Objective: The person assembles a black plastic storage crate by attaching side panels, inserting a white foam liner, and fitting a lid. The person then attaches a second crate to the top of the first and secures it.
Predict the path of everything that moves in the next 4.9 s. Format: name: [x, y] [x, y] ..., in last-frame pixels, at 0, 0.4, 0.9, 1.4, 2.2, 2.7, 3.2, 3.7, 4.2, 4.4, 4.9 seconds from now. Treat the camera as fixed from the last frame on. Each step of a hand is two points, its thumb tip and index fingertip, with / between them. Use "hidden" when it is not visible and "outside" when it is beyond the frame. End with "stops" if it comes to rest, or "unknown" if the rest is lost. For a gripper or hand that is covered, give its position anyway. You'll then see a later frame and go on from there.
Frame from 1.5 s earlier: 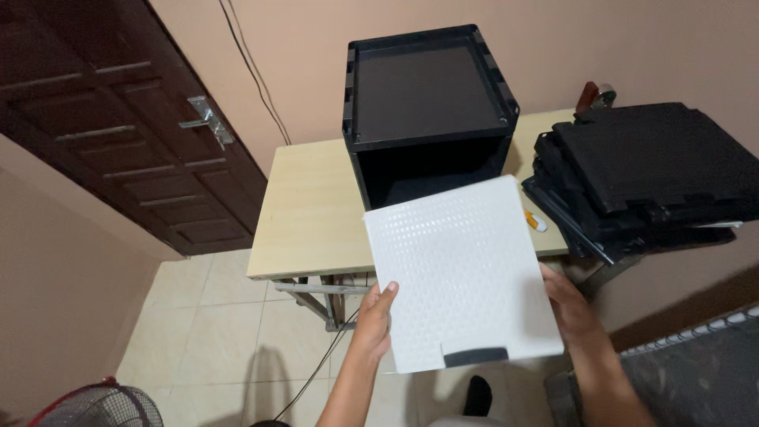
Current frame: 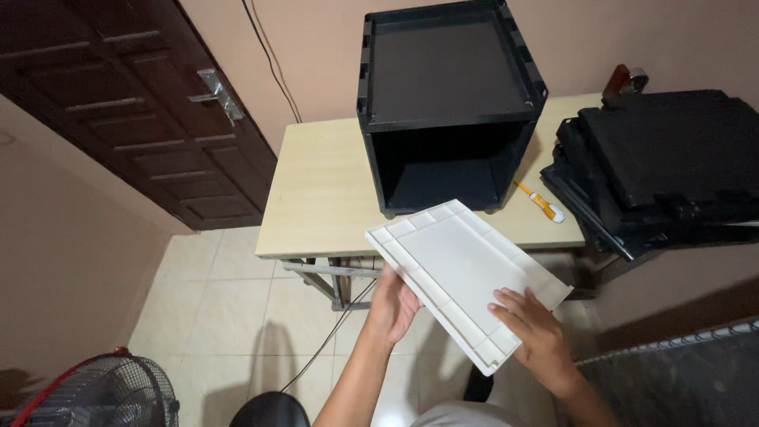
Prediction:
white textured door panel with black handle: [467, 279] [466, 280] [459, 298] [467, 273] [482, 237] [479, 240] [482, 242] [470, 238] [451, 234] [450, 230] [453, 226]
left hand: [390, 259]/[419, 244] [414, 284]/[409, 247] [382, 230]/[385, 219] [388, 199]/[393, 196] [398, 224]/[397, 224] [404, 223]/[403, 221] [406, 222]/[408, 221] [404, 225]/[406, 223] [402, 225]/[405, 222] [402, 224]/[405, 221] [378, 188]/[356, 177]
right hand: [509, 327]/[493, 304] [494, 337]/[486, 314] [498, 357]/[493, 329] [498, 325]/[502, 307] [499, 285]/[497, 282] [494, 285]/[497, 280] [491, 312]/[489, 294] [476, 290]/[487, 287] [465, 283]/[470, 278] [466, 281]/[471, 276] [478, 275]/[488, 273]

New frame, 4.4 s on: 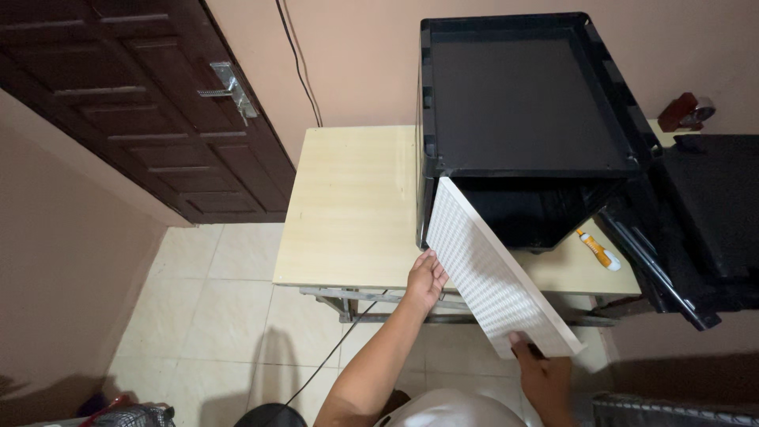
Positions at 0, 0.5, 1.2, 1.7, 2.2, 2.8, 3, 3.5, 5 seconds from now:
white textured door panel with black handle: [492, 270] [502, 273] [514, 270] [522, 271] [511, 269] [510, 272] [511, 273] [509, 271] [498, 255]
left hand: [433, 253]/[435, 247] [423, 225]/[397, 209] [433, 190]/[436, 156] [442, 179]/[443, 163] [437, 180]/[442, 164] [437, 187]/[441, 169] [436, 188]/[442, 170] [435, 188]/[440, 172] [440, 256]/[434, 245]
right hand: [514, 339]/[519, 332] [533, 337]/[541, 333] [549, 324]/[556, 335] [555, 331]/[563, 340] [545, 327]/[556, 331] [545, 325]/[556, 325] [546, 325]/[554, 323] [541, 327]/[551, 331] [526, 314]/[536, 305]

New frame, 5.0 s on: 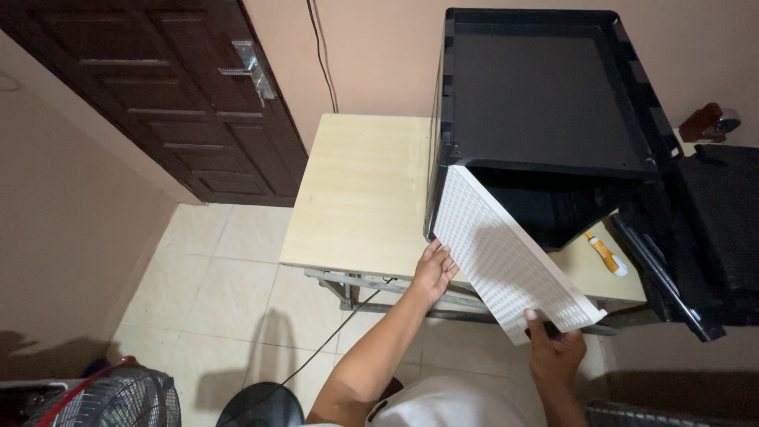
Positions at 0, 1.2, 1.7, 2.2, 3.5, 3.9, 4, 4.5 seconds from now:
white textured door panel with black handle: [508, 251] [505, 254] [508, 257] [507, 257] [502, 261] [488, 261] [481, 265] [434, 271]
left hand: [448, 249]/[443, 238] [447, 249]/[442, 239] [426, 188]/[414, 146] [443, 171]/[456, 139] [445, 176]/[456, 143] [451, 177]/[453, 139] [467, 185]/[448, 140] [442, 200]/[434, 133]
right hand: [532, 311]/[543, 303] [527, 314]/[533, 310] [529, 317]/[536, 314] [530, 316]/[536, 312] [526, 318]/[532, 312] [500, 330]/[507, 320] [479, 339]/[488, 321] [396, 350]/[416, 311]

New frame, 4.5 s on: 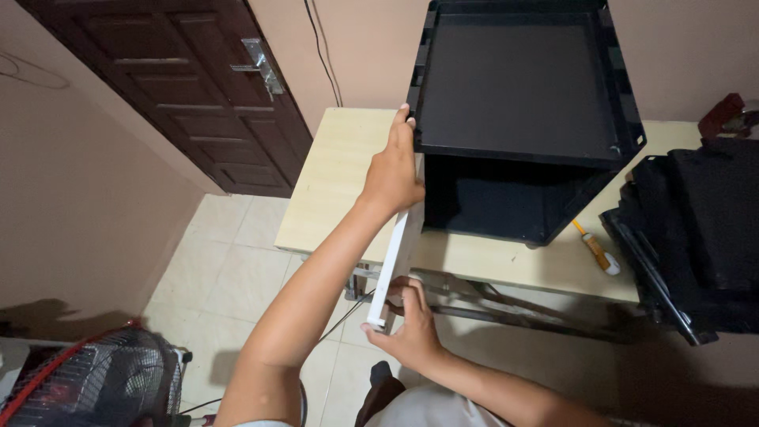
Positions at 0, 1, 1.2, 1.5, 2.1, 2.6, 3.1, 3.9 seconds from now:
white textured door panel with black handle: [400, 249] [407, 264] [404, 266] [429, 255] [470, 245] [434, 223] stops
black plastic storage crate: [519, 123] [519, 123] [519, 123] [519, 123] [519, 123] [519, 123] [498, 121] [495, 120]
left hand: [418, 183]/[408, 116] [416, 180]/[410, 128] [417, 181]/[412, 126] [434, 184]/[414, 115] [407, 159]/[403, 117] [399, 153]/[406, 118] stops
right hand: [365, 324]/[388, 289] [437, 222]/[421, 217] [435, 224]/[420, 220] [429, 237]/[424, 235] [519, 222]/[521, 210] [418, 237]/[434, 199] [400, 155]/[410, 130] [404, 144]/[408, 145]

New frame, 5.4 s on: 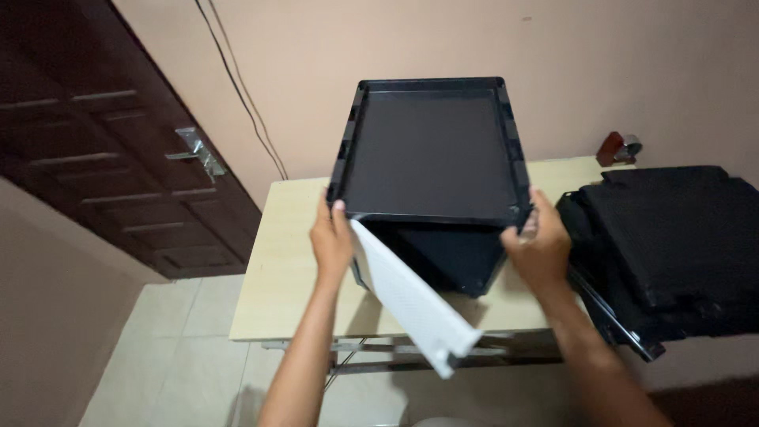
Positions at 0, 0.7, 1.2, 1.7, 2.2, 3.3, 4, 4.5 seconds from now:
white textured door panel with black handle: [409, 297] [303, 284] [303, 284] [303, 284] [303, 284] [303, 284] [303, 284] [289, 284]
black plastic storage crate: [429, 190] [427, 181] [431, 179] [426, 177] [420, 179] [413, 186] stops
left hand: [338, 204]/[325, 187] [464, 262]/[436, 222] [459, 258]/[447, 236] [466, 253]/[450, 240] [465, 251]/[451, 239] [462, 246]/[448, 236] [446, 277]/[414, 248] [263, 325]/[201, 326]
right hand: [516, 224]/[537, 186] [469, 248]/[470, 206] [465, 254]/[465, 214] [471, 246]/[463, 214] [470, 244]/[459, 217] [466, 242]/[458, 214] [461, 260]/[473, 201] [456, 305]/[484, 262]

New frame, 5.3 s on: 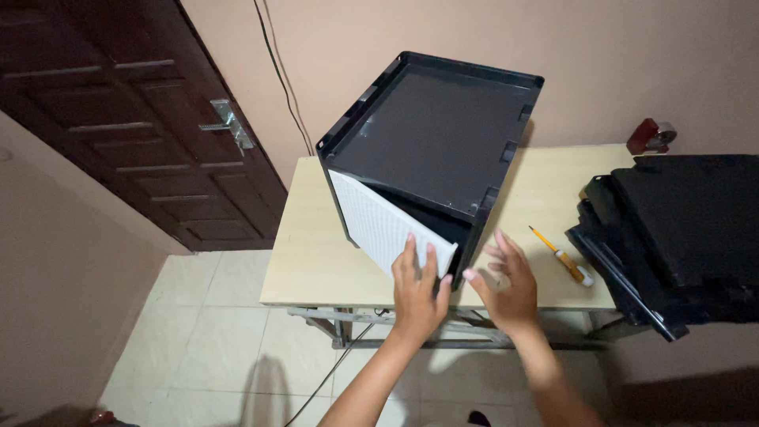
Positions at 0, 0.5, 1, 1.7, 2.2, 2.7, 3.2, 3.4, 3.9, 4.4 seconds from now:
left hand: [447, 276]/[431, 242] [460, 266]/[451, 225] [465, 250]/[440, 216] [453, 278]/[421, 250] [466, 263]/[455, 247] [459, 267]/[448, 257] [461, 263]/[453, 252] [464, 262]/[453, 252] [450, 276]/[433, 257] [448, 283]/[439, 277]
right hand: [467, 274]/[498, 232] [465, 234]/[478, 191] [460, 228]/[476, 210] [466, 226]/[478, 208] [466, 230]/[479, 208] [456, 237]/[478, 206] [462, 227]/[477, 205] stops

